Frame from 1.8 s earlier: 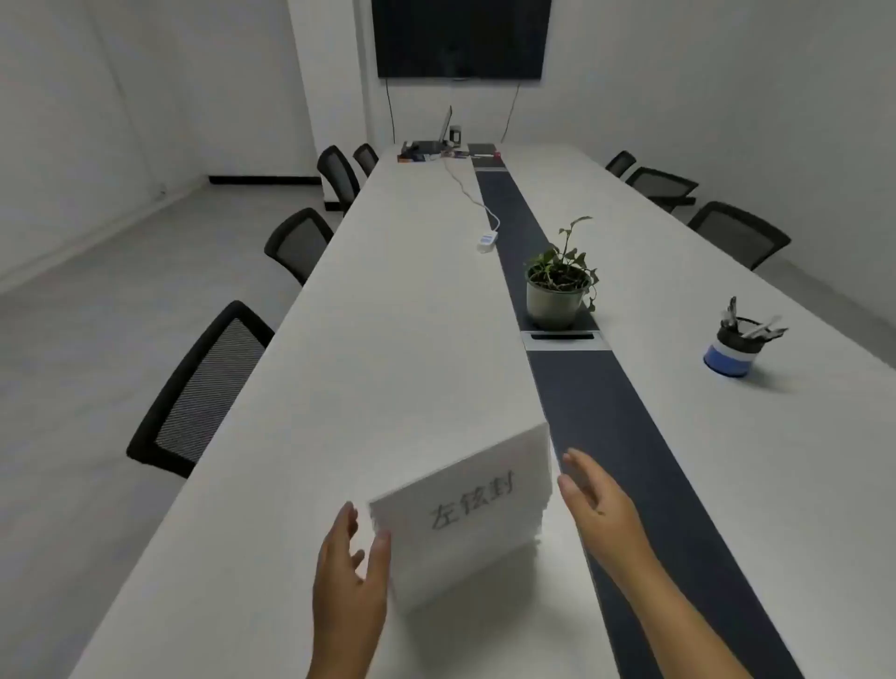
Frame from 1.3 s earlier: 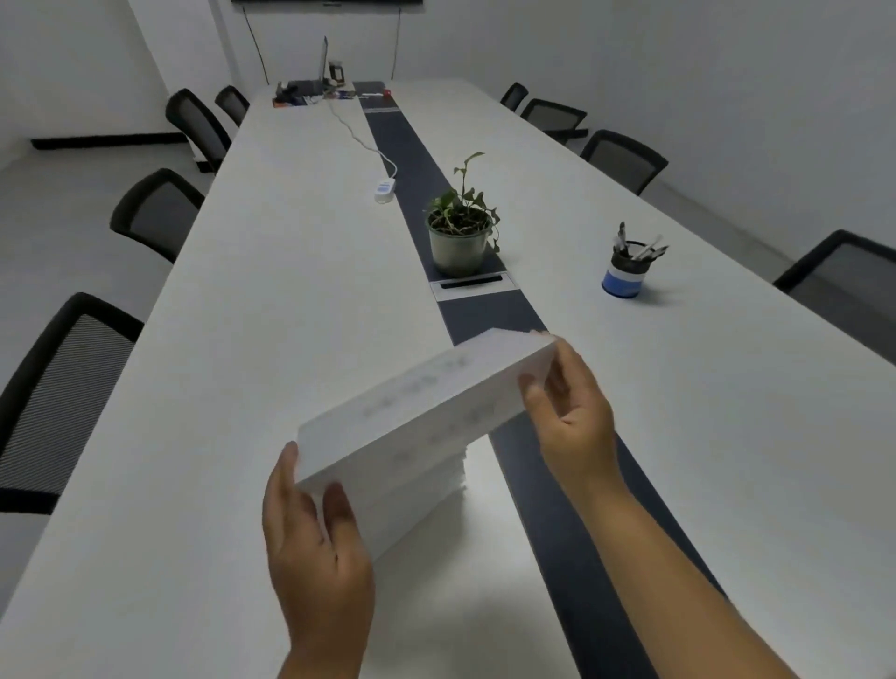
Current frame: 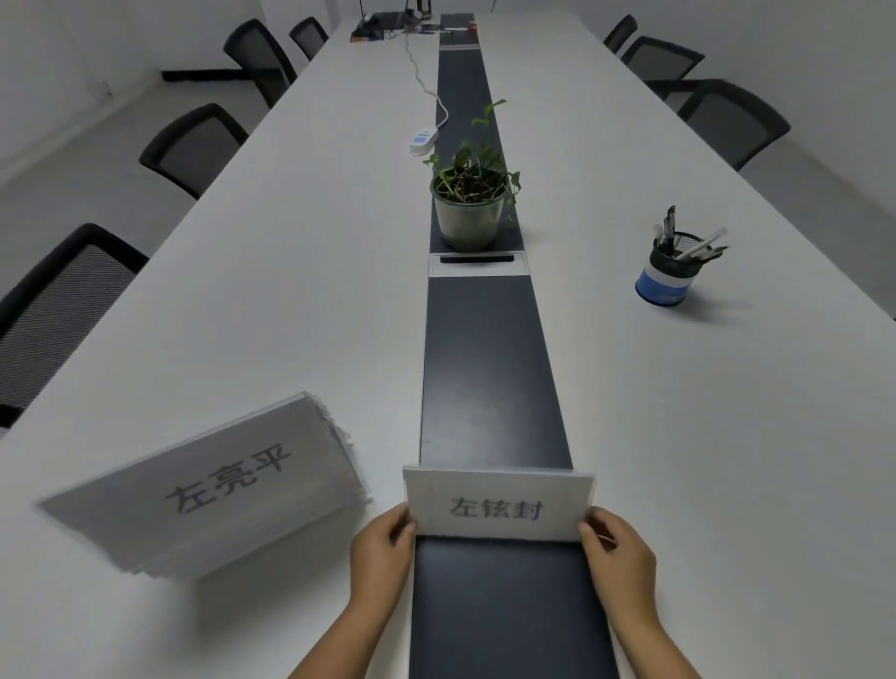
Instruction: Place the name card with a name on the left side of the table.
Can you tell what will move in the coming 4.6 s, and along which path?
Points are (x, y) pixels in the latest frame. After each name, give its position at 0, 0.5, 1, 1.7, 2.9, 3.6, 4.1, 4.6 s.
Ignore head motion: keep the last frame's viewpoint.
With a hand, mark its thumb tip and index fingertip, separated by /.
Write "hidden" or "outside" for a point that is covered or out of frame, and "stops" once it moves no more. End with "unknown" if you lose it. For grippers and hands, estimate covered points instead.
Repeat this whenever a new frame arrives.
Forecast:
white name card reading 左亮平: (207, 483) (207, 483) (207, 483) (207, 483) outside hidden outside outside
stack of folded white name cards: (218, 505) (218, 505) (218, 505) (218, 505) outside outside outside outside
left hand: (409, 527)/(425, 510) (414, 523)/(429, 507) (417, 525)/(431, 512) (144, 556)/(43, 557) outside outside outside outside
right hand: (582, 526)/(579, 509) (585, 531)/(579, 521) (587, 533)/(582, 519) (306, 498)/(349, 418) outside unknown

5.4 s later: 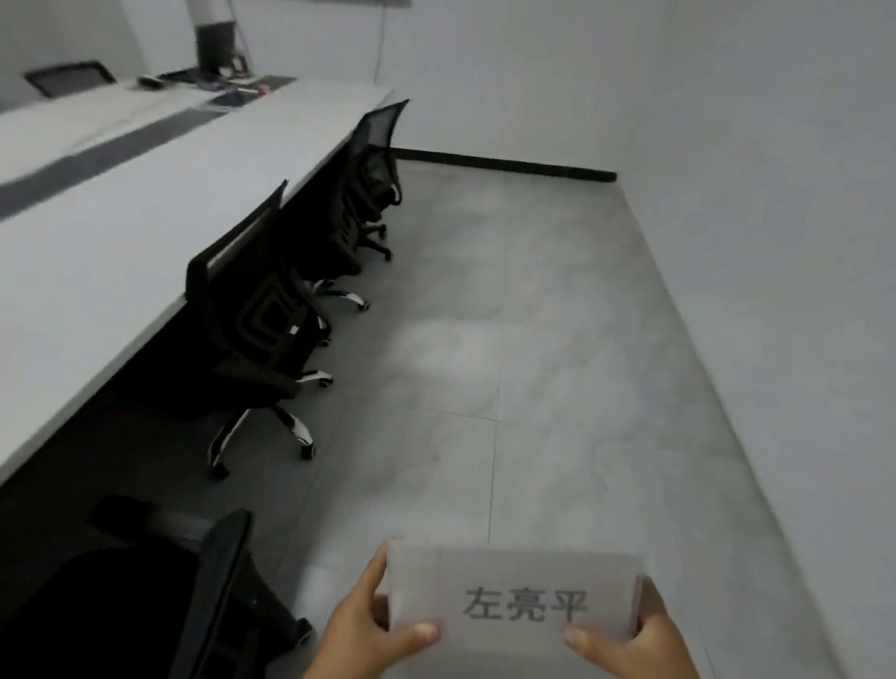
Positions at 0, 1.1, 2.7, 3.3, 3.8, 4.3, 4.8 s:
white name card reading 左亮平: (514, 602) (132, 281) outside outside outside outside outside
stack of folded white name cards: (514, 620) (192, 363) (2, 371) stops
left hand: (445, 662)/(404, 542) (134, 330)/(59, 328) outside outside outside outside outside
right hand: (563, 648)/(595, 565) (170, 273)/(152, 267) outside outside outside outside outside

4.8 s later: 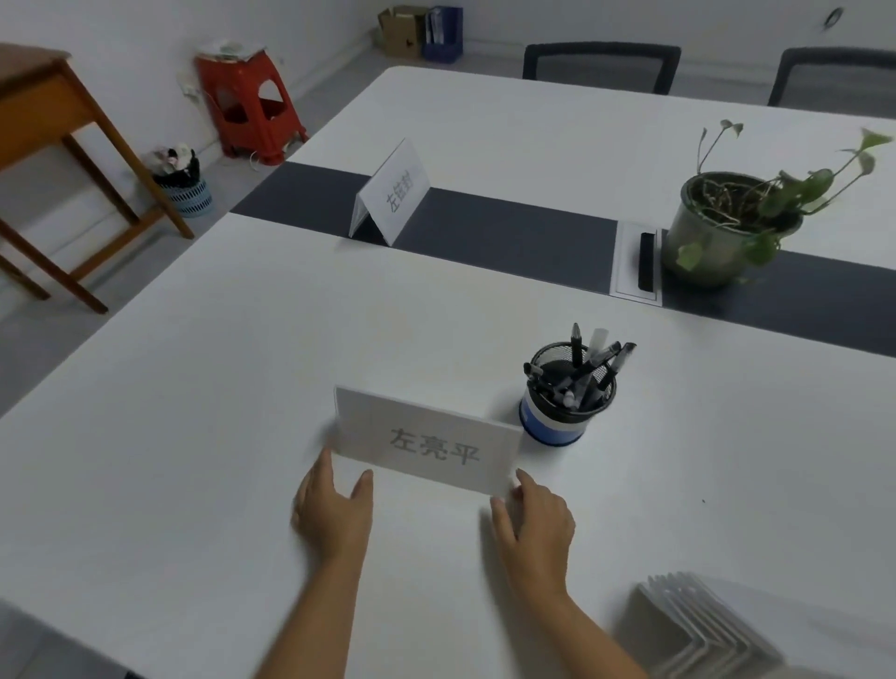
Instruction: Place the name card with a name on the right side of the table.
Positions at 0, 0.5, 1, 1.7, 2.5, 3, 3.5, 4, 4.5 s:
white name card reading 李利春: (812, 637) (812, 637) (812, 637) outside outside outside outside outside outside
left hand: (368, 476)/(326, 449) outside outside/(720, 623) outside outside outside outside outside outside
right hand: (496, 493)/(509, 474) outside/(588, 673) outside outside outside outside outside outside outside

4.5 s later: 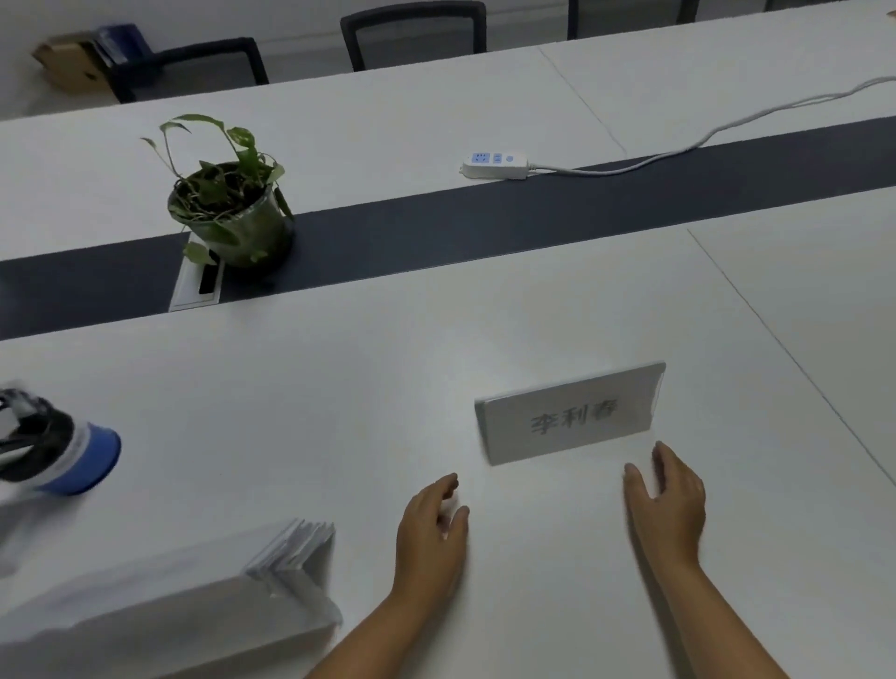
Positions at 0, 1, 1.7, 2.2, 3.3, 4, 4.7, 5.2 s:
white name card reading 张春源: (140, 609) (142, 678) outside hidden hidden outside outside outside
stack of folded white name cards: (175, 613) (178, 675) outside outside outside outside outside outside
left hand: (461, 507)/(460, 471) outside/(50, 600) outside unknown
right hand: (625, 467)/(651, 448) (232, 675)/(290, 561) unknown

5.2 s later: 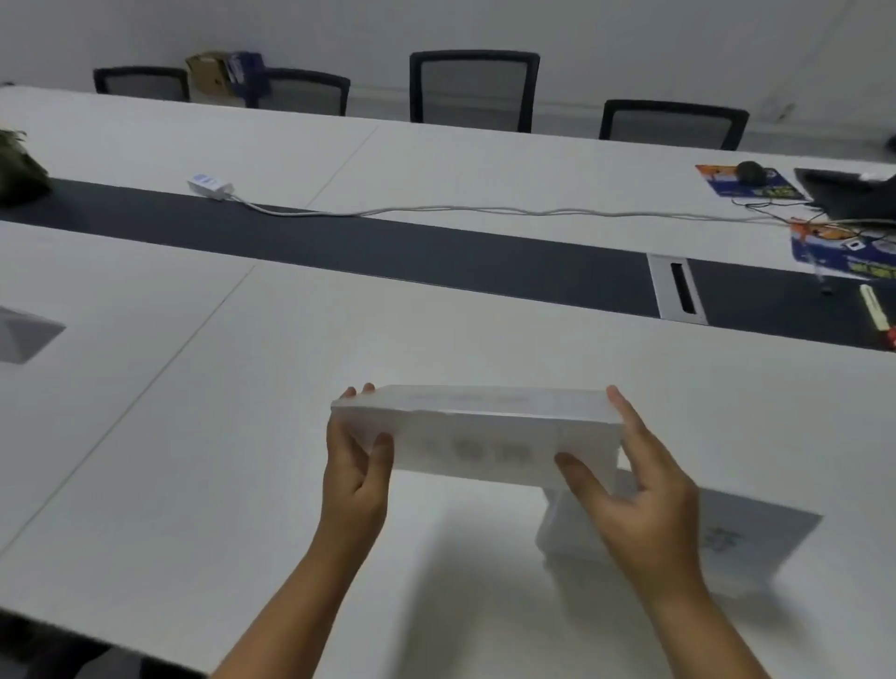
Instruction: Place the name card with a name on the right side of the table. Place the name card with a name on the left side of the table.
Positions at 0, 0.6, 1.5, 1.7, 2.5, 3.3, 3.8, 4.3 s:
white name card reading 张春源: (476, 437) (398, 422) (408, 404) (408, 402) (390, 396) stops
white name card reading 余世芬: (714, 536) (714, 536) (714, 536) (714, 536) (714, 536) (622, 516) (755, 507) outside
left hand: (389, 430)/(373, 383) (337, 415)/(323, 376) (331, 409)/(335, 412) (329, 411)/(333, 415) (328, 454)/(323, 430) (579, 487)/(573, 444) (718, 496)/(708, 426) (888, 538)/(837, 470)
right hand: (547, 455)/(600, 389) (435, 427)/(458, 405) (455, 433)/(467, 427) (454, 430)/(467, 428) (455, 479)/(481, 461) (755, 528)/(763, 490) outside outside

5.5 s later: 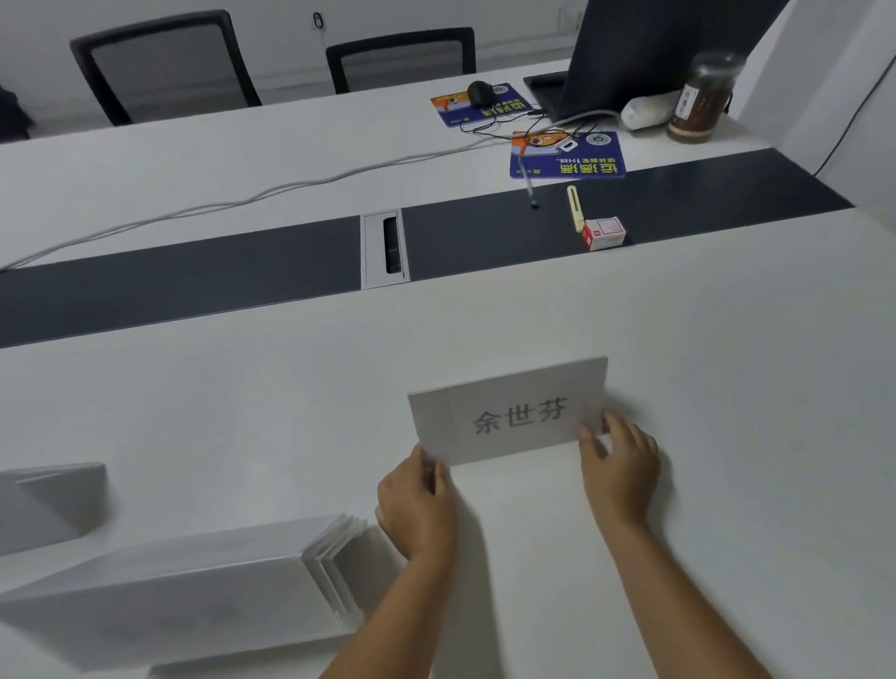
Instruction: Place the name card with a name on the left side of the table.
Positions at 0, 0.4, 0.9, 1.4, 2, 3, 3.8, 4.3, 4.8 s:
stack of folded white name cards: (189, 595) (189, 595) (189, 595) (189, 595) outside hidden outside outside outside
left hand: (433, 467)/(439, 476) (431, 465)/(436, 473) (463, 553)/(447, 525) outside outside unknown
right hand: (578, 433)/(597, 421) (575, 434)/(595, 421) (582, 518)/(612, 494) (300, 609)/(358, 517) outside unknown

